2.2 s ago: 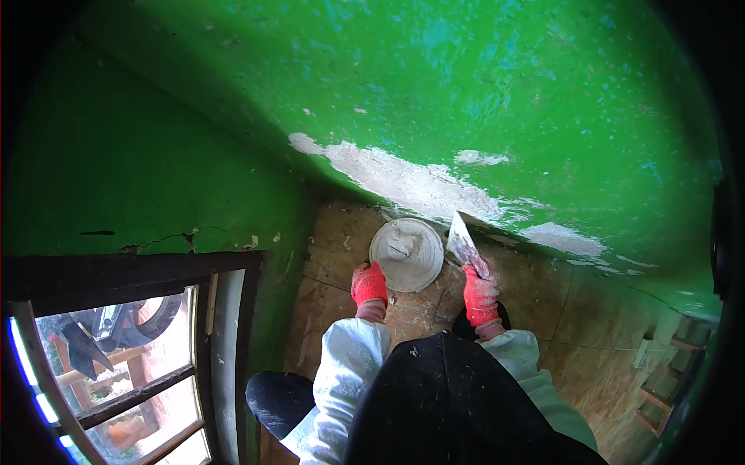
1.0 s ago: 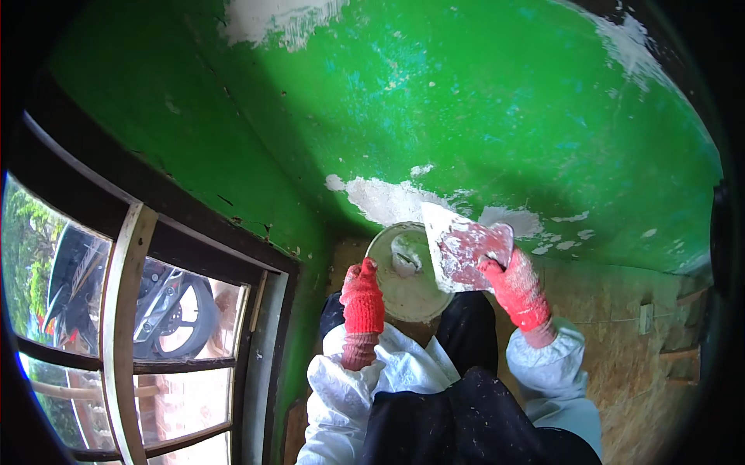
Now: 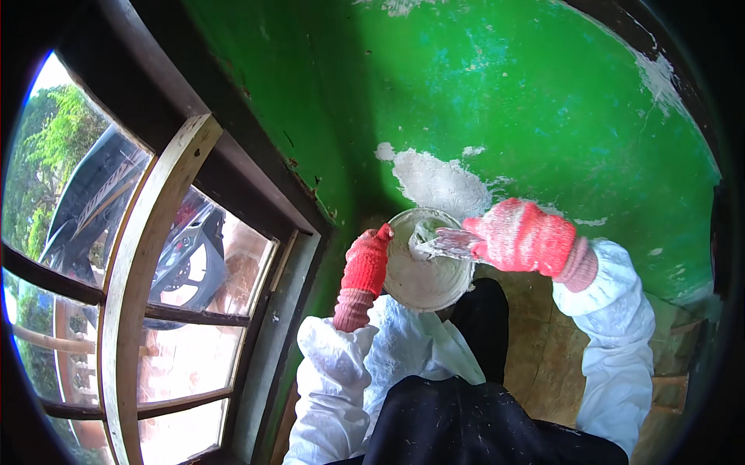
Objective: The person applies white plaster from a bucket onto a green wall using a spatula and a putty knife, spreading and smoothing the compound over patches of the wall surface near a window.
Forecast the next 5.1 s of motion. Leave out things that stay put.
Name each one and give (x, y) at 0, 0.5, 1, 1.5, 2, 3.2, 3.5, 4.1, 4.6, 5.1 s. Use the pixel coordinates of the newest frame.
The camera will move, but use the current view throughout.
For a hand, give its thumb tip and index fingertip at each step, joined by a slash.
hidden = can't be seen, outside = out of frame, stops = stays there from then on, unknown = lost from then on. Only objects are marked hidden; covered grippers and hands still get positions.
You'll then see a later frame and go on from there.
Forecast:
white plaster bucket: (425, 260) (381, 263) (382, 268) (373, 272) (376, 273) (370, 275) (373, 272) (376, 271) (379, 269) (435, 250)
wide reddish plastering spatula: (452, 243) (411, 246) (407, 244) (429, 238) (421, 251) (435, 290) (443, 279) (452, 272) (439, 296) (541, 201)
left hand: (390, 227)/(379, 239) (357, 241)/(353, 257) (361, 247)/(358, 261) (357, 250)/(356, 265) (364, 247)/(360, 263) (370, 245)/(362, 258) (369, 247)/(359, 260) (371, 246)/(363, 260) (377, 251)/(368, 261) (409, 236)/(404, 250)
right hand: (475, 251)/(474, 233) (437, 249)/(434, 238) (425, 248)/(419, 237) (439, 234)/(432, 210) (444, 252)/(439, 234) (437, 269)/(442, 253) (443, 267)/(448, 254) (453, 261)/(456, 247) (440, 277)/(446, 265) (567, 214)/(564, 212)

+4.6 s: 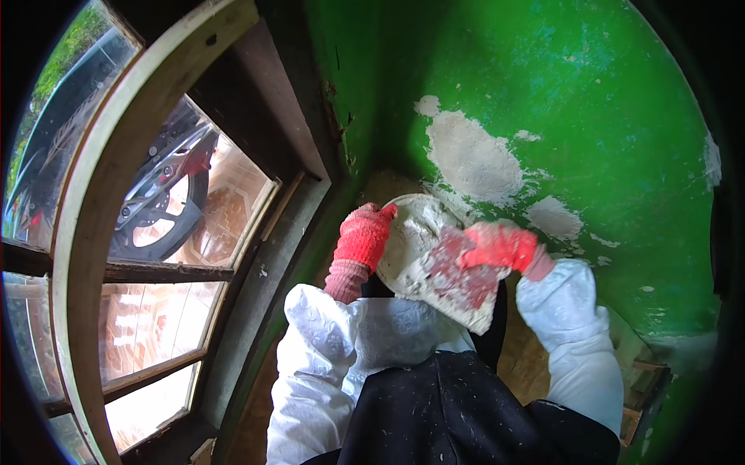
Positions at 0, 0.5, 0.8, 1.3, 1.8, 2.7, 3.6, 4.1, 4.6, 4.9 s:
white plaster bucket: (414, 242) (457, 224) (440, 245) (462, 241) stops
wide reddish plastering spatula: (456, 278) (590, 214) (685, 164) hidden hidden hidden hidden hidden hidden hidden
left hand: (397, 212)/(381, 220) (422, 199)/(411, 212) (415, 230)/(406, 233) (433, 193)/(424, 193) (466, 127)/(463, 117) (575, 19)/outside (568, 8)/outside (607, 31)/outside unknown
right hand: (464, 259)/(469, 244) (610, 236)/(608, 233) (699, 211)/(699, 185) unknown

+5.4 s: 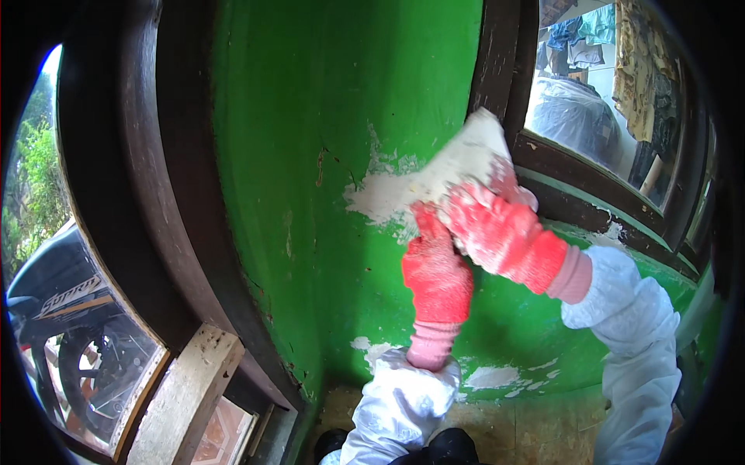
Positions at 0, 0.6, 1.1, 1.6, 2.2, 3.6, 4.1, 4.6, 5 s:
wide reddish plastering spatula: (471, 169) (471, 178) (389, 270) (436, 222) (409, 221) (413, 237) (414, 243) (411, 225) (435, 422)
left hand: (454, 251)/(427, 203) (440, 250)/(409, 208) (415, 308)/(384, 285) (432, 258)/(417, 232) (409, 251)/(387, 229) (416, 273)/(395, 244) (425, 270)/(408, 245) (397, 259)/(389, 234) (375, 435)/(369, 428)
right hand: (478, 233)/(461, 205) (461, 240)/(447, 210) (423, 298)/(418, 267) (451, 255)/(454, 254) (421, 248)/(423, 246) (427, 272)/(428, 264) (431, 274)/(431, 267) (431, 257)/(431, 253) (448, 413)/(452, 408)

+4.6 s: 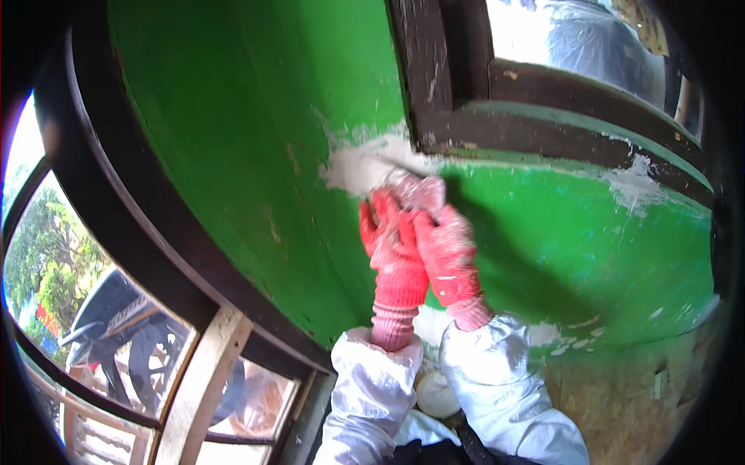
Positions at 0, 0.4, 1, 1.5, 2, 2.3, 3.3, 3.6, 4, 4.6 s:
white plaster bucket: (438, 394) (438, 394) (433, 383) (430, 379) (426, 371) (422, 366) (410, 360) (407, 362) (409, 363) (374, 402)
wide reddish plastering spatula: (406, 187) (471, 384) (451, 396) (455, 388) (460, 385) (454, 395) (452, 408) (458, 409) (439, 423) (427, 413)
left hand: (398, 223)/(389, 198) (416, 394)/(412, 388) (425, 412)/(423, 410) (427, 414)/(420, 412) (420, 412)/(415, 408) (416, 406)/(414, 403) (412, 403)/(409, 399) (413, 404)/(409, 399) (413, 403)/(410, 401) (402, 399)/(405, 404)
right hand: (425, 217)/(430, 213) (483, 375)/(489, 370) (454, 393)/(458, 391) (455, 381)/(459, 374) (456, 380)/(460, 373) (453, 387)/(456, 383) (454, 397)/(458, 393) (462, 402)/(465, 401) (444, 411)/(451, 411) (440, 402)/(448, 403)

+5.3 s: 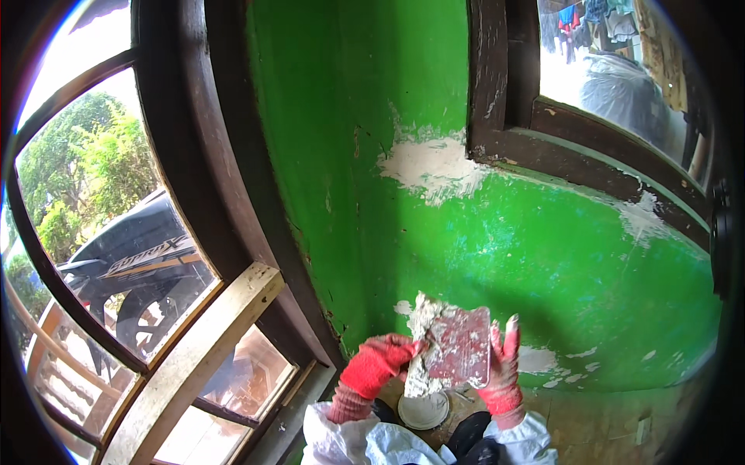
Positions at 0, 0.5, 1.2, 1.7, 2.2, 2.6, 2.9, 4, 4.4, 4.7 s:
wide reddish plastering spatula: (449, 346) (504, 204) (519, 189) (514, 174) (500, 167) (510, 184) (492, 180) (498, 193) (435, 170) (541, 206)
left hand: (419, 348)/(415, 354) (430, 225)/(422, 213) (487, 224)/(471, 188) (489, 210)/(467, 178) (473, 199)/(453, 170) (471, 215)/(454, 180) (457, 201)/(451, 171) (446, 199)/(449, 173) (417, 190)/(404, 174) (500, 212)/(505, 181)
right hand: (472, 354)/(492, 325) (492, 232)/(497, 221) (507, 220)/(526, 203) (501, 204)/(521, 185) (486, 199)/(507, 182) (485, 218)/(519, 193) (474, 208)/(490, 192) (468, 215)/(478, 204) (430, 206)/(447, 187) (515, 228)/(521, 219)

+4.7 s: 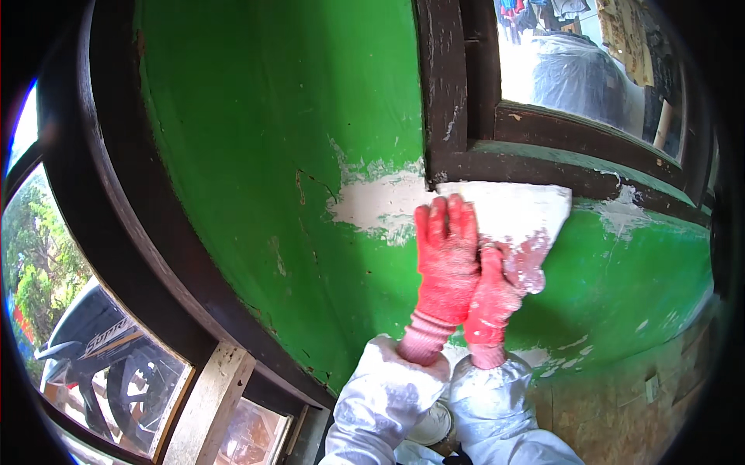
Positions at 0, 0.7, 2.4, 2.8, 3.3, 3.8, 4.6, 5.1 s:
wide reddish plastering spatula: (513, 226) (472, 215) (478, 219) (404, 211) (418, 217) (382, 236) (402, 224) (518, 339)
left hand: (468, 239)/(470, 206) (425, 237)/(409, 214) (423, 237)/(416, 214) (378, 231)/(366, 212) (377, 231)/(373, 209) (348, 238)/(335, 226) (365, 219)/(356, 205) (475, 360)/(454, 337)
right hand: (486, 252)/(492, 241) (446, 250)/(467, 221) (454, 257)/(478, 232) (401, 249)/(411, 237) (407, 253)/(417, 235) (372, 271)/(379, 258) (391, 256)/(398, 243) (504, 369)/(511, 358)

